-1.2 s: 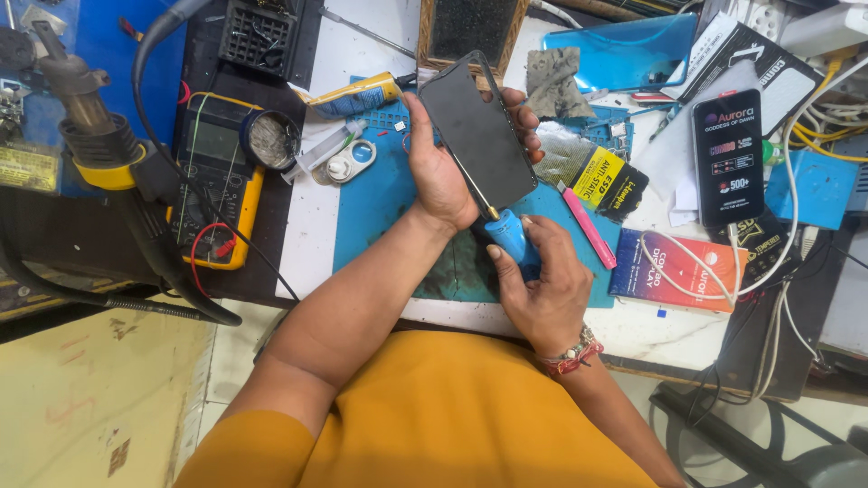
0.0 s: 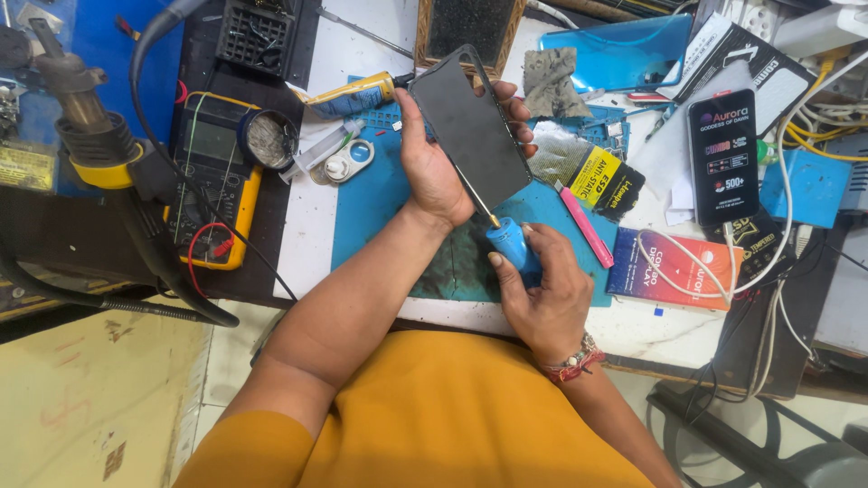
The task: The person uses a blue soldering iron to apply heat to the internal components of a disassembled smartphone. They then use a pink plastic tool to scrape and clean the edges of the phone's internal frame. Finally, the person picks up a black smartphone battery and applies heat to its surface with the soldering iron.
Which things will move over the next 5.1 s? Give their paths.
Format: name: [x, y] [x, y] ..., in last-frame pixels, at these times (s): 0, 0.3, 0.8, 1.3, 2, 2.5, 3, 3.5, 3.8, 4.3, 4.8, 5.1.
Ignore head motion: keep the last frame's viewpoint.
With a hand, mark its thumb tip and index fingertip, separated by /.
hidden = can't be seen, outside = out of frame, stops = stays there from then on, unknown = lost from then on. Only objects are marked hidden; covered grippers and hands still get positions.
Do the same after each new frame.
black smartphone frame: [469, 129] [472, 130] [475, 129] [476, 130] [479, 129] [481, 130] [485, 131] stops
blue soldering iron: [510, 244] [506, 229] [505, 226] [505, 226] [502, 223] [502, 221] [501, 214] stops
left hand: [390, 90]/[506, 89] [397, 95]/[511, 93] [404, 95]/[515, 95] [406, 95]/[515, 95] [408, 95]/[518, 97] [410, 97]/[519, 100] [415, 98]/[525, 105] [417, 98]/[528, 104] stops
right hand: [497, 252]/[526, 231] [494, 242]/[524, 219] [493, 240]/[523, 218] [493, 240]/[524, 219] [490, 236]/[521, 217] [490, 236]/[521, 215] [486, 229]/[519, 207] [486, 227]/[518, 205] [488, 224]/[520, 201] [487, 224]/[519, 202] [486, 224]/[514, 204] [488, 225]/[512, 206]

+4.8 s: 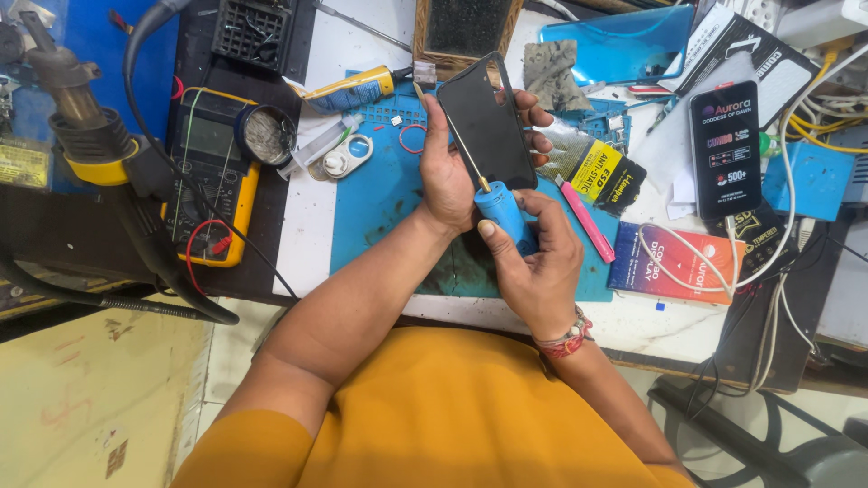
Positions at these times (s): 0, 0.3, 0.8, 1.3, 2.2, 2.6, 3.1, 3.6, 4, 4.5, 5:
black smartphone frame: [486, 127] [485, 128] [486, 130] [487, 133] [491, 137] [496, 142] [499, 149] [496, 147] [496, 149] [508, 152] [519, 149]
blue soldering iron: [498, 206] [497, 207] [499, 204] [502, 202] [509, 200] [509, 200] [527, 192] [531, 193] [531, 193] [533, 199] [536, 202]
left hand: [417, 95]/[525, 100] [417, 95]/[523, 102] [419, 98]/[523, 102] [423, 104]/[520, 103] [433, 110]/[524, 105] [441, 109]/[534, 115] [448, 113]/[537, 124] [446, 113]/[534, 117] [446, 115]/[535, 121] [448, 110]/[543, 117] [460, 108]/[552, 100]
right hand: [484, 222]/[512, 202] [486, 223]/[510, 203] [486, 219]/[515, 198] [489, 217]/[521, 196] [494, 216]/[523, 193] [500, 220]/[519, 195] [517, 212]/[536, 190] [516, 207]/[543, 190] [516, 209]/[543, 191] [519, 212]/[550, 193] [521, 215]/[552, 194]

